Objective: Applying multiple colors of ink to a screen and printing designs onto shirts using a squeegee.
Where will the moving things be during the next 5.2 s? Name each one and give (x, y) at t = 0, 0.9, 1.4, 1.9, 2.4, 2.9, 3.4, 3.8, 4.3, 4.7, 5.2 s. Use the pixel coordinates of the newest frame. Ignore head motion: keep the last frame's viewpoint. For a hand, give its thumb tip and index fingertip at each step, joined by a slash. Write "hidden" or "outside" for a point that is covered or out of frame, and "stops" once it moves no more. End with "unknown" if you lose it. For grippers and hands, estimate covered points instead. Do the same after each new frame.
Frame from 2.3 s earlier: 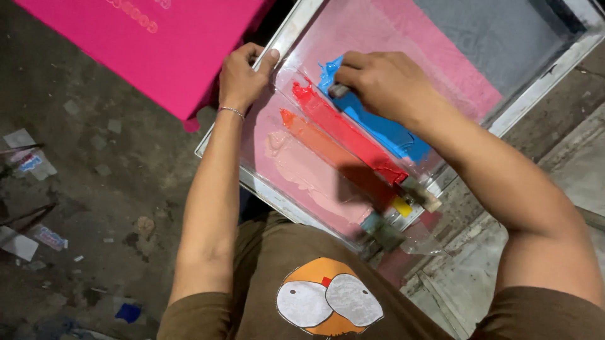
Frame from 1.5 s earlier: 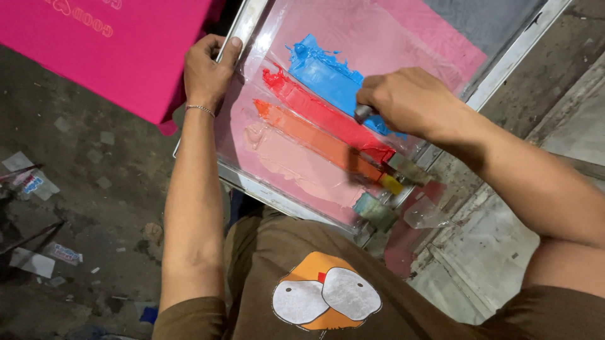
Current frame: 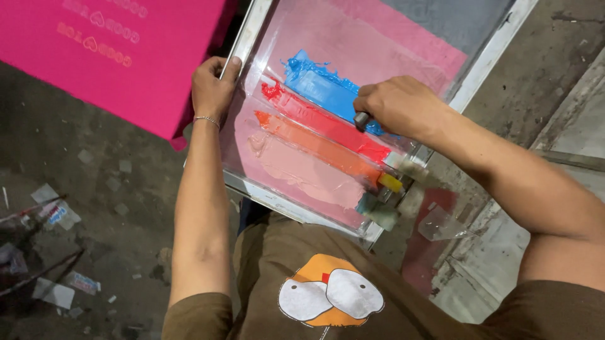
wide squeegee with red blade: (363, 118) (429, 130) stops
narrow pale wooden squeegee: (406, 165) (406, 165) (396, 159) (392, 156) (274, 107) (329, 137) (287, 110) (317, 128) (341, 135) (292, 116) (360, 151)
left hand: (236, 59)/(234, 72) (234, 55)/(232, 64) (235, 56)/(234, 64) (252, 41)/(249, 47) (243, 58)/(241, 70) (243, 58)/(240, 70) (242, 57)/(238, 71) (243, 58)/(239, 72) (242, 56)/(239, 68) (244, 57)/(239, 72) (241, 55)/(239, 67)
right hand: (388, 117)/(371, 120) (432, 138)/(462, 143) (394, 157)/(415, 160) (390, 155)/(404, 157) (289, 107)/(283, 105) (341, 142)/(336, 136) (304, 109)/(295, 109) (338, 125)/(324, 125) (351, 129)/(347, 130) (303, 108)/(305, 114) (375, 150)/(364, 149)

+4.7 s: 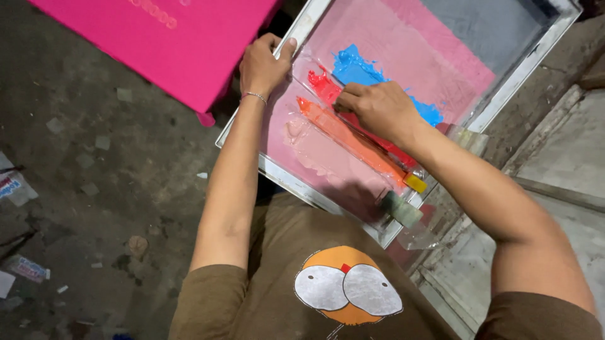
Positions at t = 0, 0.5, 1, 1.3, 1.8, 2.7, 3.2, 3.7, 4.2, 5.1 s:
aluminium screen printing frame: (397, 85) (394, 88) (383, 92) (374, 91) (375, 92) (400, 84) (392, 88) stops
narrow pale wooden squeegee: (340, 107) (395, 150) (438, 174) (434, 171) (441, 171) (441, 171) hidden hidden hidden hidden
small yellow squeegee: (415, 182) (415, 182) (415, 182) (415, 182) (416, 182) (353, 122) (315, 105) (309, 97) stops
left hand: (292, 42)/(282, 56) (289, 39)/(281, 51) (286, 38)/(279, 47) (284, 36)/(277, 47) (285, 38)/(278, 47) (282, 70)/(272, 72) (281, 71)/(269, 84) (282, 70)/(269, 80) stops
right hand: (347, 101)/(347, 107) (404, 152)/(393, 149) (428, 172)/(441, 169) (428, 170)/(448, 172) (417, 186)/(421, 185) (353, 124)/(354, 113) (323, 107)/(321, 110) (312, 96)/(313, 96) (322, 95)/(325, 100) (316, 98)/(325, 106)

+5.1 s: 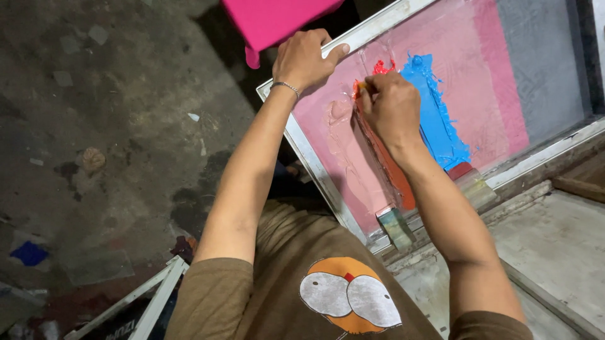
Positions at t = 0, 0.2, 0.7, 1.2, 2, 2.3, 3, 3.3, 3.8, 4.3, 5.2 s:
small yellow squeegee: (362, 86) (363, 86) (362, 87) (360, 95) (371, 122) (381, 144) (375, 128) (370, 122) (401, 174) (372, 128) (368, 119)
left hand: (347, 47)/(328, 49) (345, 47)/(327, 50) (346, 47)/(327, 51) (345, 47)/(326, 51) (344, 46)/(326, 51) (343, 46)/(322, 45) (342, 45)/(324, 50) (344, 46)/(319, 55) stops
right hand: (364, 88)/(370, 100) (367, 88)/(370, 92) (363, 88)/(368, 97) (367, 96)/(362, 94) (386, 129)/(375, 129) (399, 152)/(387, 151) (384, 128)/(377, 127) (392, 127)/(378, 127) (405, 178)/(400, 175) (391, 133)/(377, 135) (390, 121)/(374, 122)

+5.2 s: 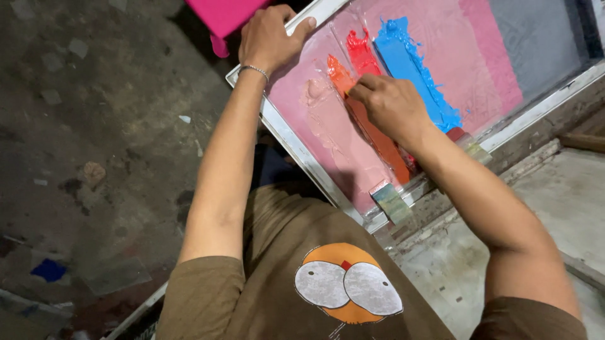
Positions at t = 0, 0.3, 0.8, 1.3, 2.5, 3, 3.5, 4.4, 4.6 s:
aluminium screen printing frame: (425, 76) (425, 83) (417, 85) (405, 86) (421, 79) (421, 83) hidden hidden (420, 80)
small yellow squeegee: (351, 93) (380, 136) (398, 173) (390, 187) hidden (341, 126) stops
dark green squeegee: (390, 203) (390, 203) (390, 203) (390, 203) (331, 123) (339, 126) (374, 172) (376, 178) (353, 147)
left hand: (312, 20)/(292, 31) (311, 20)/(295, 28) (305, 18)/(291, 21) (299, 14)/(287, 23) (315, 19)/(299, 29) (317, 19)/(293, 16) unknown
right hand: (375, 92)/(358, 95) (411, 142)/(388, 141) (410, 173)/(414, 164) (410, 190)/(423, 194) (345, 130)/(335, 120) (359, 126)/(342, 120) (396, 184)/(375, 168) (399, 193)/(378, 175) (367, 154)/(356, 138)

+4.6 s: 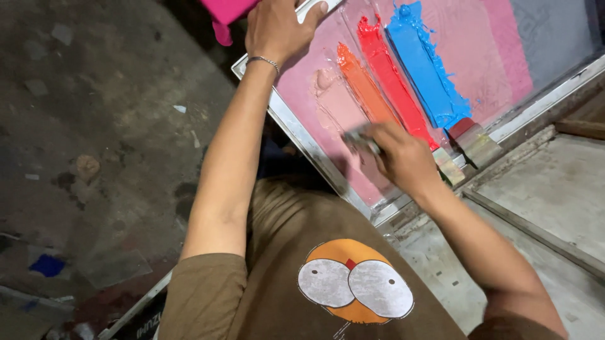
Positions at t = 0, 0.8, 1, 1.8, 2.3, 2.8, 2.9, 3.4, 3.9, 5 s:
aluminium screen printing frame: (430, 71) (436, 75) (439, 72) (448, 67) outside outside outside outside (431, 22) outside
dark green squeegee: (361, 141) (382, 167) (393, 169) (387, 202) (327, 141) (335, 137) (337, 138) (343, 143) (347, 160) (337, 148)
left hand: (321, 5)/outside (322, 7)/(302, 16) (321, 7)/(303, 13) (317, 1)/(298, 4) outside outside outside outside outside outside
right hand: (375, 148)/(364, 132) (402, 180)/(384, 163) (402, 174)/(398, 165) (391, 205)/(394, 204) (328, 143)/(333, 145) (333, 133)/(340, 137) (334, 138)/(339, 141) (341, 141)/(342, 141) (341, 159)/(342, 159) (337, 149)/(338, 145)

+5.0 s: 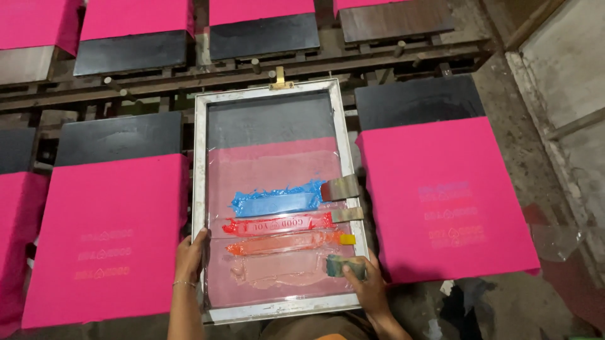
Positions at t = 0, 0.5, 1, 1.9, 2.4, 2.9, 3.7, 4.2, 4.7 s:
aluminium screen printing frame: (277, 194) (270, 197) (272, 195) (269, 194) (270, 199) (255, 212) (250, 215) (259, 212) (256, 210)
dark green squeegee: (346, 267) (344, 267) (344, 266) (341, 266) (336, 267) (318, 270) (227, 283) (277, 274) (232, 282)
left hand: (205, 229)/(206, 236) (201, 199)/(195, 214) (201, 182)/(198, 193) (196, 179)/(195, 194) (191, 229)/(194, 232) (184, 262)/(188, 268) (184, 258)/(189, 274) stops
right hand: (347, 268)/(348, 263) (344, 267)/(344, 264) (343, 268)/(344, 263) (340, 267)/(343, 264) (335, 268)/(351, 245) (316, 273)/(320, 264) (231, 274)/(225, 282) (283, 268)/(273, 271) (238, 275)/(233, 280)

